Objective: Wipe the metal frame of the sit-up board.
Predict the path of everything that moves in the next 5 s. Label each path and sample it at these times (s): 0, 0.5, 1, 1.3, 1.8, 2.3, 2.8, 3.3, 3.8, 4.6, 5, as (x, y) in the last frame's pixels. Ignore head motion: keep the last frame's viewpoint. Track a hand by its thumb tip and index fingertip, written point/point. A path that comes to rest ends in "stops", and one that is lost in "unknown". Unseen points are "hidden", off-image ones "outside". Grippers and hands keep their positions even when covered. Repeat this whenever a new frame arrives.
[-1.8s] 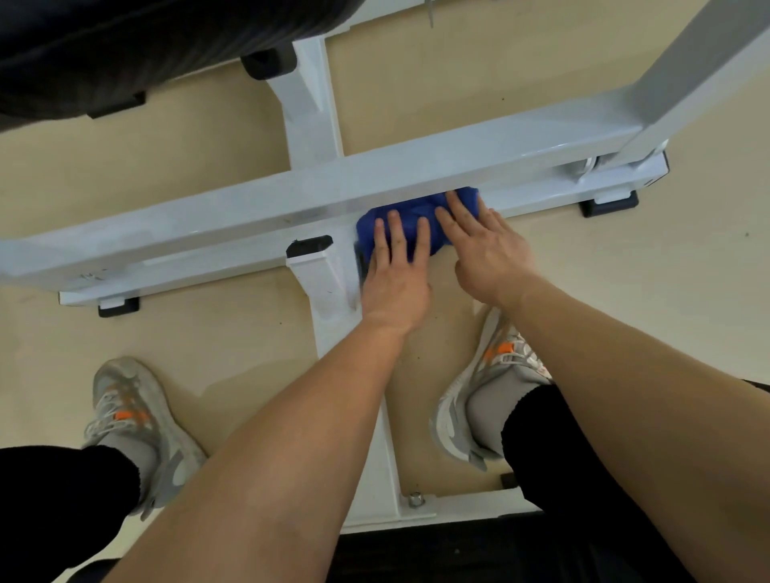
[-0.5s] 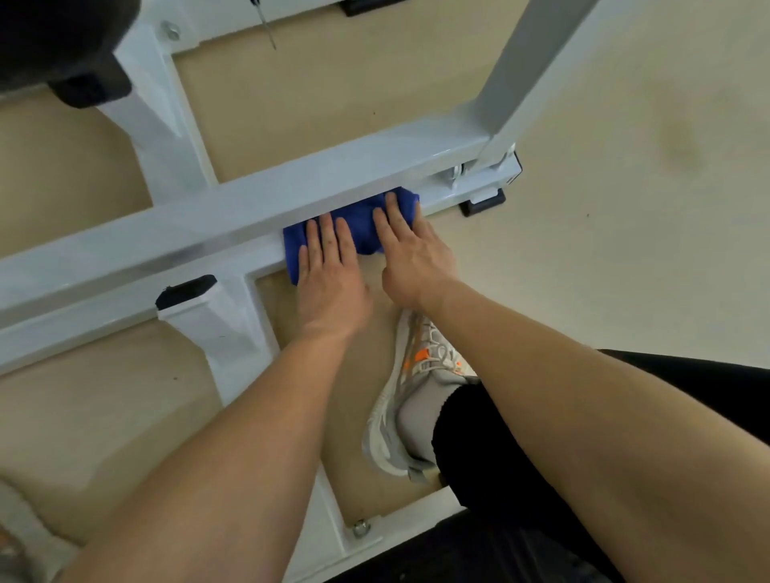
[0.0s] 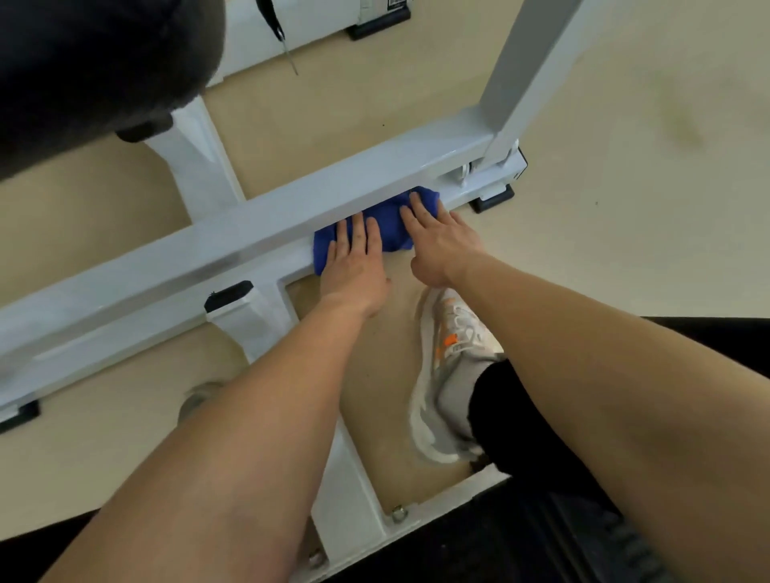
blue cleaning cloth: (383, 224) (354, 237) (445, 204) (471, 188) (408, 220) (436, 202) (328, 259) (331, 264) (324, 252) (396, 227) (369, 241)
left hand: (385, 271)/(364, 215) (355, 296)/(341, 242) (429, 250)/(435, 199) (459, 235)/(462, 190) (386, 253)/(389, 213) (402, 237)/(425, 190) (315, 290)/(313, 243) (323, 291)/(309, 260) (316, 266)/(307, 237) (373, 243)/(380, 222) (341, 257)/(352, 232)
right hand: (419, 253)/(405, 202) (399, 267)/(380, 219) (473, 247)/(478, 194) (490, 220)/(498, 173) (422, 258)/(442, 213) (450, 213)/(474, 199) (350, 303)/(350, 255) (370, 285)/(356, 249) (361, 281)/(340, 246) (435, 268)/(416, 218) (405, 279)/(390, 234)

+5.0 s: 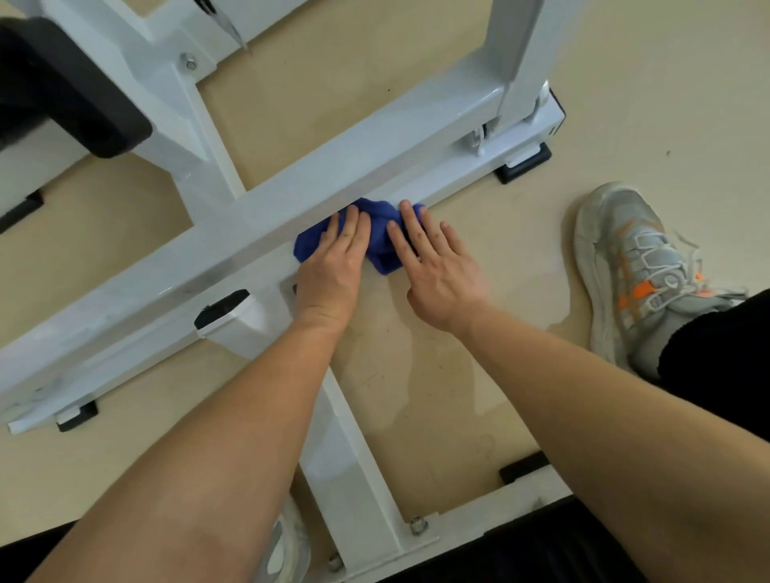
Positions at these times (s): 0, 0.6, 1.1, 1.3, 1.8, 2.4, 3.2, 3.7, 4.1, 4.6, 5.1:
blue cleaning cloth: (374, 231) (471, 177) (489, 185) (492, 179) (557, 150) (544, 140) (447, 197) (301, 286) (340, 385) (288, 316) (290, 439)
left hand: (345, 251)/(356, 222) (439, 207)/(458, 172) (469, 193)/(486, 155) (468, 190)/(487, 152) (456, 183)/(471, 170) (438, 217)/(450, 219) (379, 260)/(387, 252) (232, 319)/(252, 314) (194, 352)/(213, 345) (196, 414)/(218, 402) (253, 430)/(243, 393)
right hand: (417, 271)/(396, 221) (490, 227)/(500, 161) (495, 205)/(506, 146) (491, 202)/(504, 144) (565, 159)/(582, 130) (563, 148)/(569, 118) (454, 205)/(454, 177) (306, 294)/(300, 279) (347, 373)/(326, 359) (290, 314)/(275, 278) (294, 426)/(270, 392)

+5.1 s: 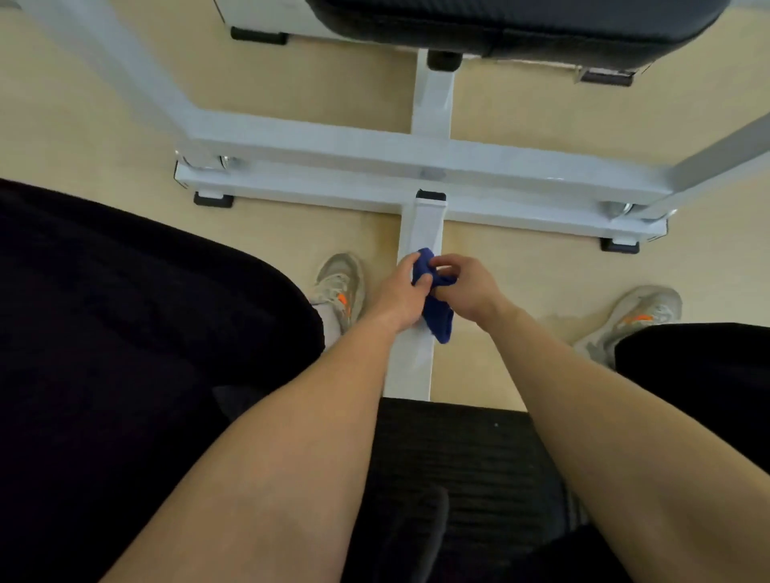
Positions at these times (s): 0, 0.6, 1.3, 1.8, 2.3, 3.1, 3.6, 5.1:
blue cleaning cloth: (433, 298) (389, 242) (391, 259) (388, 315) (486, 243) outside outside hidden
left hand: (429, 275)/(422, 254) (387, 252)/(388, 237) (382, 260)/(386, 248) (384, 301)/(394, 308) (482, 220)/(502, 217) outside outside/(752, 164) unknown
right hand: (442, 292)/(432, 265) (433, 271)/(424, 263) (412, 286)/(402, 279) (443, 306)/(434, 292) (483, 270)/(498, 186) outside outside unknown

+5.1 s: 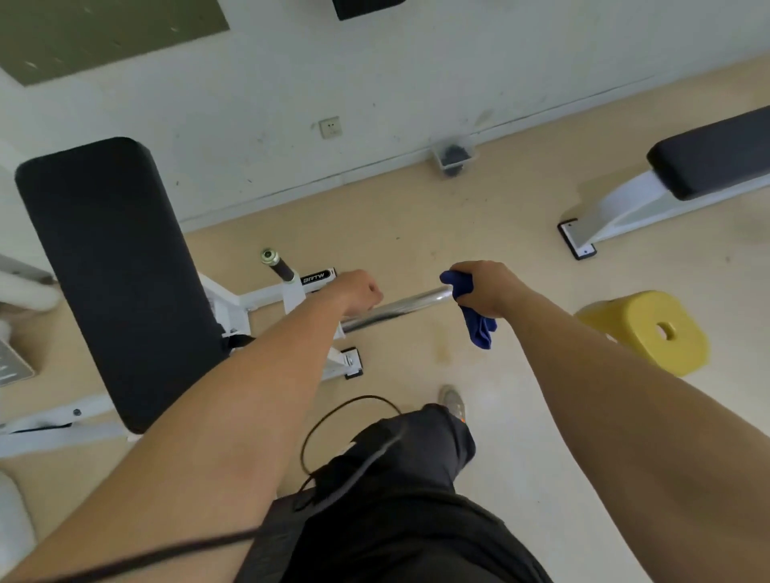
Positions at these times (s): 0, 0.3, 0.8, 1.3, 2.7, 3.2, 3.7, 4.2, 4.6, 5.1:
blue cleaning cloth: (470, 308) (492, 230) (469, 131) (393, 113) (305, 271) (315, 281) (302, 284) (307, 282) (321, 276) (275, 292)
left hand: (377, 295)/(377, 305) (413, 238)/(413, 250) (411, 165)/(414, 179) (365, 174)/(366, 182) (299, 278)/(298, 280) (307, 285)/(304, 289) (304, 283)/(304, 284) (309, 281)/(307, 281) (323, 276)/(317, 276) (278, 292)/(280, 293)
right hand: (463, 293)/(449, 281) (485, 219)/(470, 218) (459, 123)/(447, 132) (385, 114)/(386, 116) (298, 271)/(297, 273) (304, 272)/(300, 271) (303, 279)/(299, 285) (307, 278)/(301, 283) (321, 273)/(313, 278) (274, 288)/(272, 293)

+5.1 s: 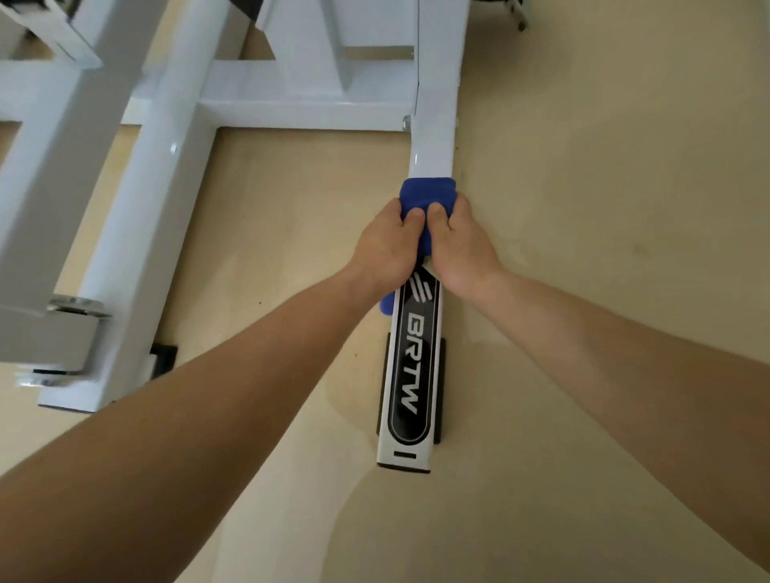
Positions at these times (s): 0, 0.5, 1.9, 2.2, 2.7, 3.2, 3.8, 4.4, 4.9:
blue cleaning cloth: (426, 202) (433, 127) (435, 159) outside outside hidden outside outside outside
left hand: (414, 209)/(421, 221) (427, 117)/(419, 149) (419, 142)/(411, 169) outside outside unknown
right hand: (437, 199)/(431, 196) (444, 108)/(439, 141) (446, 140)/(459, 146) outside outside unknown

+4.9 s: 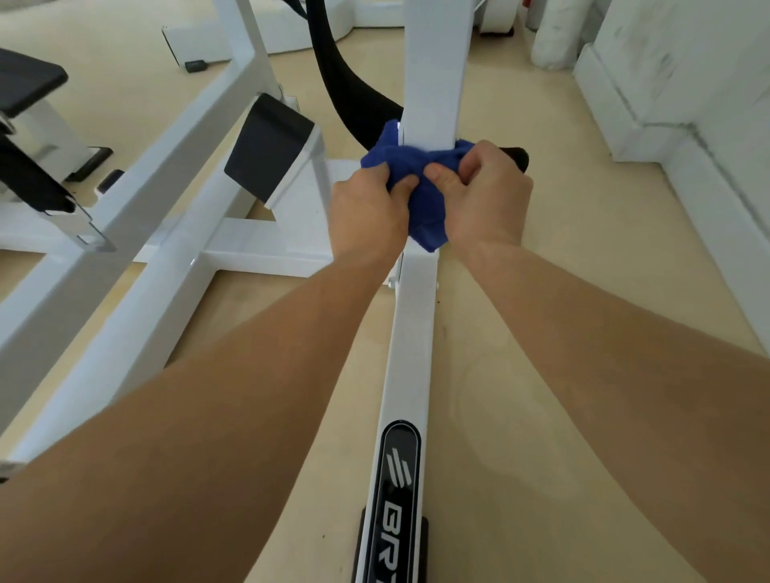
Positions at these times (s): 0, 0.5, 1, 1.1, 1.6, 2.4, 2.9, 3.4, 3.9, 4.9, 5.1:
blue cleaning cloth: (420, 184) (411, 243) (411, 255) (413, 265) (399, 451) (404, 331) (289, 188) (301, 229) (297, 210) (350, 235) (330, 201)
left hand: (403, 170)/(397, 189) (402, 243)/(397, 262) (402, 248)/(394, 267) (405, 257)/(392, 275) (383, 428)/(358, 450) (393, 316)/(388, 333) (267, 192)/(281, 209) (284, 224)/(287, 233) (284, 202)/(285, 213) (358, 225)/(341, 230) (340, 196)/(306, 200)
right hand: (435, 163)/(458, 176) (424, 236)/(448, 246) (421, 243)/(443, 252) (422, 253)/(443, 261) (404, 419)/(438, 429) (417, 313)/(426, 303) (306, 184)/(314, 170) (312, 220)/(324, 222) (309, 190)/(321, 190) (381, 255)/(357, 227) (403, 263)/(391, 253)

